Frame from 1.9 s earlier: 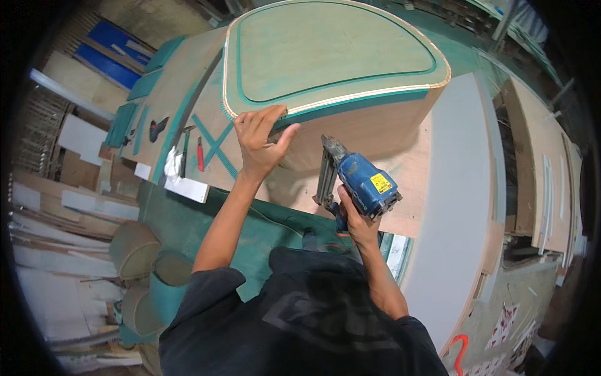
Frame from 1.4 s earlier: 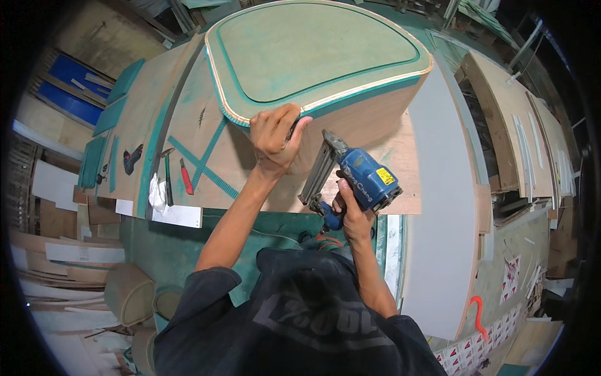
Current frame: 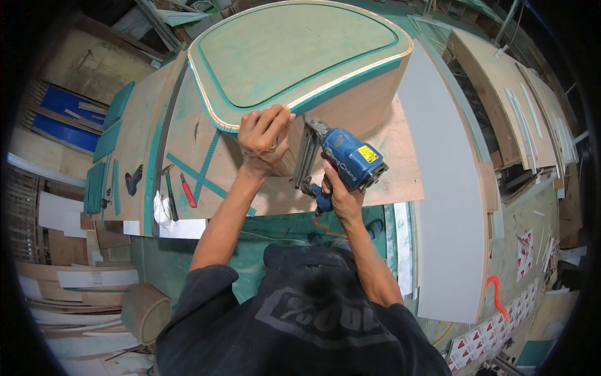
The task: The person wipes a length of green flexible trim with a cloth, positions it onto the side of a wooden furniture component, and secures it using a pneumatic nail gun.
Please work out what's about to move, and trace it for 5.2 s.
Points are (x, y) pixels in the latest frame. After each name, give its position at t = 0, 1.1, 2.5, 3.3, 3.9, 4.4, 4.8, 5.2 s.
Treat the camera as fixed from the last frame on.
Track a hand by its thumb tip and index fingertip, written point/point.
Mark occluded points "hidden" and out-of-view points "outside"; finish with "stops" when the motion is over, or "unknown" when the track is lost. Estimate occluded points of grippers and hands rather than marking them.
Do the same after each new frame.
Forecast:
blue pneumatic nail gun: (342, 160) (363, 149) (387, 127) (407, 114) (437, 148) (455, 150) stops
left hand: (289, 117)/(288, 111) (286, 117)/(282, 113) (278, 120)/(274, 115) (268, 121)/(265, 117) (411, 178)/(399, 156) (420, 181)/(403, 160) (387, 153)/(392, 160) (368, 139)/(384, 140)
right hand: (323, 164)/(323, 158) (348, 147)/(349, 147) (374, 123)/(375, 129) (400, 110)/(395, 110) (442, 142)/(431, 142) (464, 143)/(453, 139) stops

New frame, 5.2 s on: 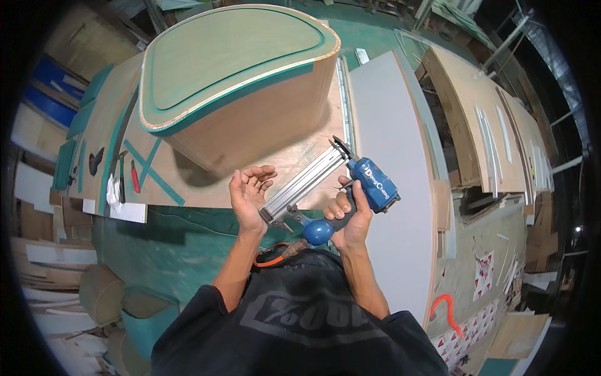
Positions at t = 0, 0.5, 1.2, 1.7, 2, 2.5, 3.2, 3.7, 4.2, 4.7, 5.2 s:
blue pneumatic nail gun: (346, 188) (339, 219) (376, 229) (347, 162) (338, 165) (319, 170) (316, 174) (303, 173) (311, 171) stops
green ribbed flexible trim strip: (149, 160) (149, 160) (149, 160) (149, 160) (149, 160) (149, 160) (148, 133) (161, 171) (191, 206) (290, 181) (406, 42)
left hand: (231, 171)/(256, 170) (217, 181)/(238, 169) (165, 174)/(162, 172) (174, 166)/(166, 167) (237, 174)/(244, 173) (186, 203)/(186, 203) (160, 169)/(153, 169) (190, 187)/(192, 200) (211, 246)/(216, 253) (240, 223)/(252, 229) (294, 103)/(299, 104)
right hand: (360, 182)/(344, 179) (354, 206)/(338, 201) (386, 212)/(385, 217) (348, 151)/(343, 152) (341, 149)/(335, 152) (329, 159)/(322, 171) (324, 178)/(322, 195) (295, 193)/(312, 213) (215, 182)/(214, 192) (327, 151)/(325, 147) (399, 40)/(389, 44)

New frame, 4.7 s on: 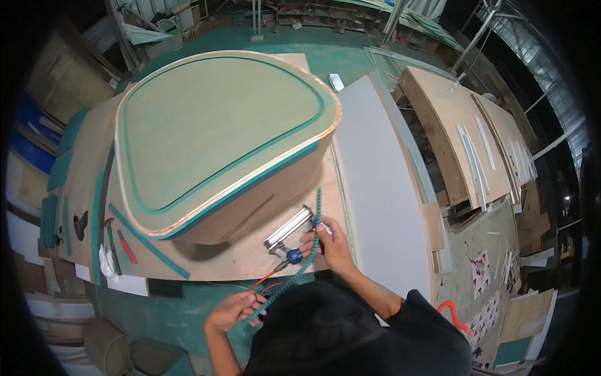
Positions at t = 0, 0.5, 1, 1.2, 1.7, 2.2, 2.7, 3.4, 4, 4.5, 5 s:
green ribbed flexible trim strip: (302, 269) (392, 119) (368, 93) (359, 100) (356, 91) (359, 84) (344, 42) (334, 43) (366, 56) (363, 82) (348, 106)
left hand: (252, 295)/(262, 298) (289, 189)/(291, 186) (302, 157)/(298, 163) (304, 157)/(297, 167) (303, 163)/(300, 169) (328, 180)/(322, 182) (406, 62)/(383, 68) (351, 190)/(354, 202) (352, 127)/(330, 140) (335, 142)/(322, 169) (318, 146)/(302, 174)
right hand: (320, 224)/(317, 218) (375, 103)/(365, 106) (330, 71)/(324, 77) (317, 70)/(309, 73) (295, 70)/(289, 75) (318, 71)/(309, 75) (340, 27)/(334, 24) (330, 23)/(320, 19) (341, 37)/(325, 35) (326, 66)/(314, 71) (307, 65)/(299, 68)

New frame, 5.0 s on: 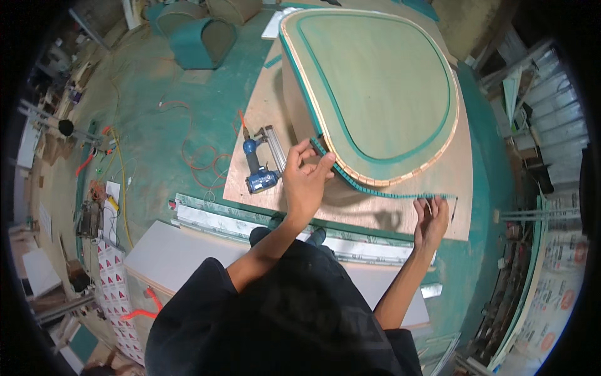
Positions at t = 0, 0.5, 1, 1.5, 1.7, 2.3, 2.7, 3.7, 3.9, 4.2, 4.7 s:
left hand: (331, 155)/(309, 140) (330, 150)/(315, 135) (331, 153)/(315, 137) (329, 150)/(316, 137) (327, 150)/(314, 139) (320, 148)/(309, 137) (319, 145)/(312, 137) (354, 195)/(314, 134) (353, 195)/(314, 135) (354, 195)/(316, 135) (369, 198)/(321, 133)
right hand: (440, 199)/(438, 195) (433, 174)/(432, 169) (432, 171)/(438, 164) (436, 164)/(439, 158) (438, 163)/(440, 158) (436, 158)/(437, 154) (436, 157)/(438, 152) (441, 157)/(442, 155) stops

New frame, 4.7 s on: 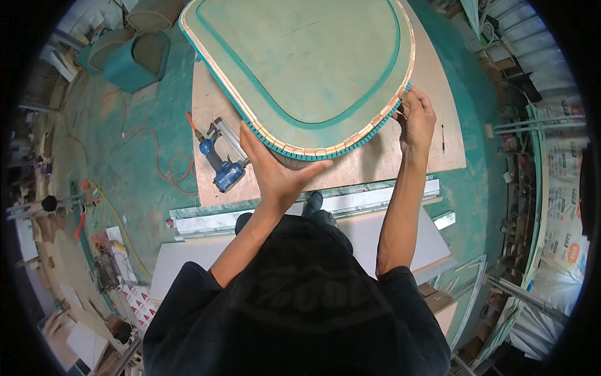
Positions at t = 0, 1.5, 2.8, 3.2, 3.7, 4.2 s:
blue pneumatic nail gun: (222, 158) (222, 158) (222, 158) (222, 158) (222, 158) (210, 154)
green ribbed flexible trim strip: (332, 155) (343, 156) (336, 88) (331, 82) stops
left hand: (331, 165)/(250, 117) (288, 144)/(245, 118) (275, 153)/(265, 132) (272, 167)/(272, 151) (205, 190)/(210, 190) (177, 160)/(181, 173)
right hand: (404, 90)/(406, 89) (406, 95)/(414, 86) (394, 40)/(401, 27) (417, 106)/(418, 89) (187, 211)/(193, 182) (203, 142)/(210, 133)

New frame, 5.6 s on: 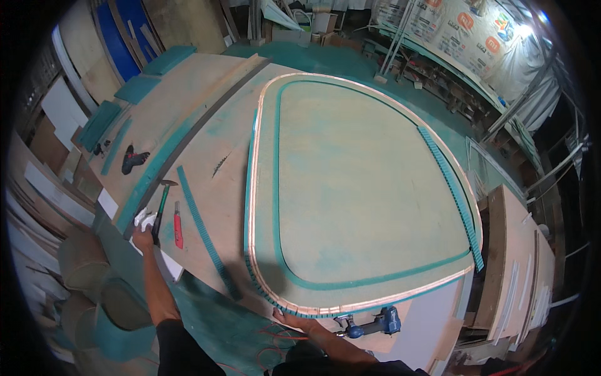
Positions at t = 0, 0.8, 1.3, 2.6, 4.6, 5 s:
green ribbed flexible trim strip: (458, 193) (458, 193) (458, 193) (458, 193) (457, 214) (455, 214)
white cloth-like pouch: (145, 220) (429, 374) (487, 365) (542, 276) (451, 149) (464, 169)
left hand: (148, 225)/(139, 223) (345, 354)/(342, 343) (434, 344)/(433, 340) (484, 279)/(481, 271) (466, 277)/(465, 269) (464, 278)/(461, 271)
right hand: (276, 314)/(274, 304) (375, 335)/(364, 328) (440, 347)/(434, 338) (500, 272)/(487, 262) (429, 146)/(421, 132) (441, 160)/(432, 152)

